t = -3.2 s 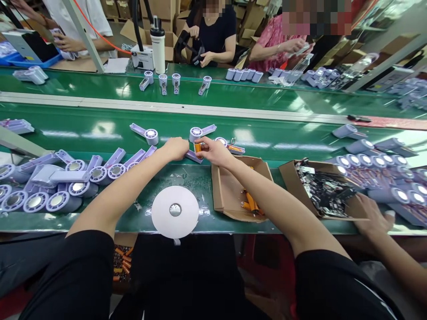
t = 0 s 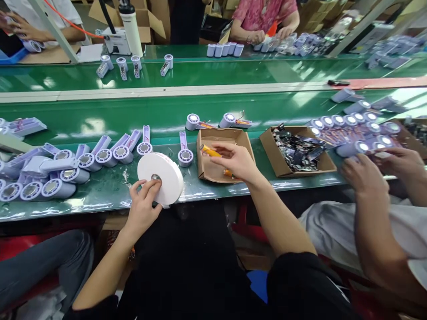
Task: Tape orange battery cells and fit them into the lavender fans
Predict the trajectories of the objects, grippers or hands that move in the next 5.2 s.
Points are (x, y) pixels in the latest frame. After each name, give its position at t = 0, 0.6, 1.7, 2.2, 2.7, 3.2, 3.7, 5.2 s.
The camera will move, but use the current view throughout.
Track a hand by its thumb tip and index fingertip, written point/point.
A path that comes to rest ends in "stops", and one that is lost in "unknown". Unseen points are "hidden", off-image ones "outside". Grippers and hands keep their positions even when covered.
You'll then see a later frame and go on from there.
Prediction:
white tape roll: (160, 179) (166, 180) (157, 187) (157, 187) (157, 187) (157, 187) (157, 187) (149, 184)
lavender fan: (185, 152) (185, 152) (181, 143) (182, 138) (183, 132) (188, 129) (192, 128) (212, 122)
orange battery cell: (211, 152) (201, 178) (232, 176) (213, 148) (197, 125) (195, 121) (199, 127) (221, 116)
left hand: (155, 197)/(161, 184) (156, 196)/(171, 184) (186, 161)/(181, 155) unknown
right hand: (207, 158)/(207, 146) (195, 190)/(194, 170) (240, 164)/(234, 161) unknown

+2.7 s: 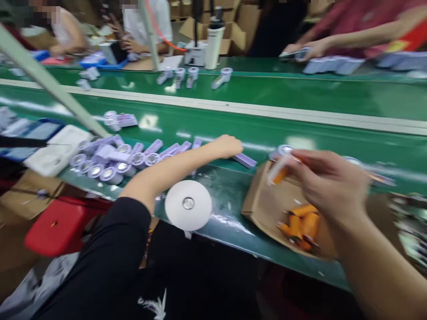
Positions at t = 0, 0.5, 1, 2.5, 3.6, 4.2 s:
white tape roll: (188, 204) (188, 204) (188, 204) (184, 196) (212, 205) (216, 208)
lavender fan: (241, 157) (245, 156) (250, 158) (315, 157) stops
orange battery cell: (281, 171) (263, 149) (264, 157) (323, 166) stops
orange battery cell: hidden hidden hidden hidden (302, 235) (263, 227)
left hand: (230, 154)/(236, 155) (240, 156)/(241, 154) (247, 159)/(246, 157) (173, 214)/(184, 199) (194, 220)/(215, 213) (202, 223)/(223, 219)
right hand: (284, 159)/(286, 155) (258, 146)/(258, 140) (261, 151)/(260, 149) (270, 280)/(258, 263) (308, 238)/(293, 215) (267, 229)/(256, 212)

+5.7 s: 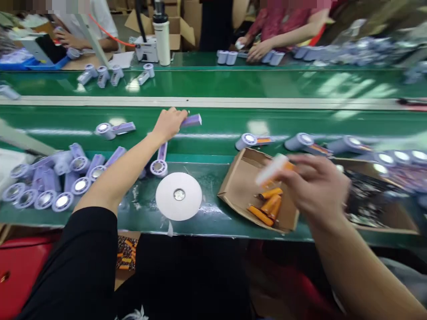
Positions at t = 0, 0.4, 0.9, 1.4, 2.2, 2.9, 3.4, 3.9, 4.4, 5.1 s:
white tape roll: (179, 196) (179, 196) (179, 196) (180, 193) (201, 197) (193, 203) (201, 219) (192, 209) (189, 207) (187, 203)
lavender fan: (184, 121) (204, 140) (205, 144) (220, 143) (262, 141) stops
lavender fan: (110, 130) (110, 130) (110, 130) (110, 130) (110, 130) (110, 130) (110, 130) (110, 130) (110, 130) (165, 128)
orange battery cell: (277, 170) (220, 133) hidden hidden (277, 147) stops
orange battery cell: hidden hidden hidden hidden hidden (350, 299) (320, 308) (303, 305) (387, 237) (285, 225)
left hand: (179, 117)/(182, 118) (204, 126)/(203, 126) unknown
right hand: (273, 166)/(283, 161) (214, 132)/(214, 128) (205, 148)/(209, 146) unknown

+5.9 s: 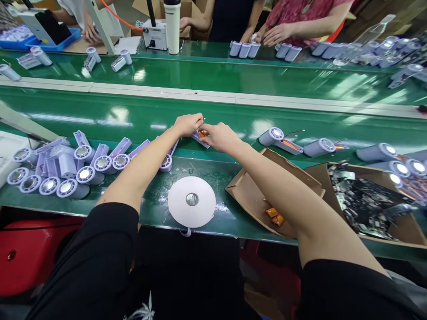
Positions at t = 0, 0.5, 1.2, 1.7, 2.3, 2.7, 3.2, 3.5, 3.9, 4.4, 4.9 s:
white tape roll: (191, 201) (191, 201) (196, 195) (189, 184) (193, 187) (195, 189) (196, 188) (197, 190) (195, 194) (211, 239) (187, 205)
lavender fan: (198, 137) (204, 133) (279, 145) stops
orange battery cell: (203, 133) (227, 138) (295, 153) stops
orange battery cell: hidden hidden hidden hidden (271, 204) (268, 205) (278, 214) (257, 217) (236, 212) (263, 229) (244, 260)
left hand: (202, 122)/(201, 124) (206, 132)/(207, 126) (183, 223)/(195, 203) (190, 207)/(189, 191) (185, 207)/(193, 194) (184, 208)/(194, 195) (185, 209)/(195, 194) (184, 209)/(196, 196) (183, 212)/(198, 203) (204, 262)/(214, 247) (221, 268)/(221, 232)
right hand: (200, 140)/(199, 132) (204, 138)/(203, 134) (219, 244)/(212, 235) (256, 214)/(246, 207) (275, 209)/(268, 199) (270, 214)/(270, 198) (271, 211)/(268, 196) (253, 210)/(240, 188) (231, 217)/(219, 189) (301, 224)/(281, 193) (250, 261)/(246, 247)

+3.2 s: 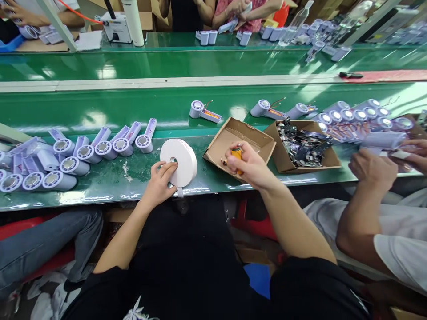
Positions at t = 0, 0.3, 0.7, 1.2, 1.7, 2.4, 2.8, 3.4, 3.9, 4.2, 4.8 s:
white tape roll: (178, 162) (179, 163) (177, 165) (195, 196) (172, 175) stops
lavender fan: (145, 139) (145, 139) (145, 139) (145, 139) (145, 139) (145, 139) (145, 139) (149, 130) (175, 127) (176, 125) (178, 122)
orange battery cell: (236, 158) (222, 163) (207, 164) (232, 171) (221, 195) (196, 201) (199, 202) (218, 194) (194, 138) (185, 117) (181, 121)
left hand: (172, 182)/(178, 166) (171, 182)/(179, 168) (170, 183)/(181, 172) (193, 217)/(198, 201) (204, 212)/(201, 187) (200, 211)/(196, 204) (199, 214)/(197, 207) (165, 145)/(158, 139) (170, 131)/(173, 131) (176, 120)/(177, 121) (181, 115)/(183, 118)
right hand: (230, 154)/(230, 149) (216, 156)/(208, 147) (202, 166)/(194, 153) (247, 156)/(237, 142) (218, 190)/(218, 189) (224, 188)/(223, 179) (220, 191)/(212, 190) (221, 190)/(222, 181) unknown

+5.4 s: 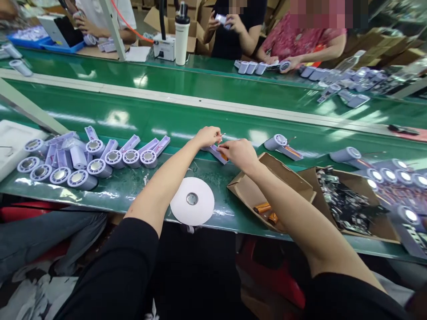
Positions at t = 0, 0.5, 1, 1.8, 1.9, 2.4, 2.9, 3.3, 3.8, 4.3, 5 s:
white tape roll: (192, 200) (192, 200) (188, 198) (190, 192) (191, 192) (198, 205) (205, 244) (196, 209) stops
lavender fan: (213, 149) (217, 143) (259, 149) stops
lavender fan: (152, 155) (152, 155) (152, 155) (152, 155) (152, 155) (152, 155) (152, 155) (155, 149) (195, 144) (200, 144) (207, 142)
orange battery cell: (222, 152) (221, 141) (267, 145) stops
orange battery cell: (263, 208) (263, 208) (263, 208) (263, 208) (260, 205) (238, 221) (295, 221) (274, 234) (265, 175) (205, 142) (217, 149)
left hand: (218, 139)/(218, 140) (219, 131)/(220, 133) (174, 220)/(186, 200) (187, 212)/(190, 196) (187, 212)/(191, 196) (188, 219)/(201, 211) (199, 255)/(206, 231) (168, 163)/(162, 150) (191, 149)/(192, 148) (200, 135)/(200, 137) (205, 147)/(205, 137)
right hand: (217, 148)/(218, 148) (221, 137)/(221, 141) (255, 245)/(245, 244) (267, 204)/(258, 198) (263, 205)/(256, 201) (234, 221)/(229, 208) (306, 223)/(290, 211) (275, 235)/(276, 219) (261, 177)/(269, 165) (203, 145)/(202, 140) (224, 151)/(218, 148)

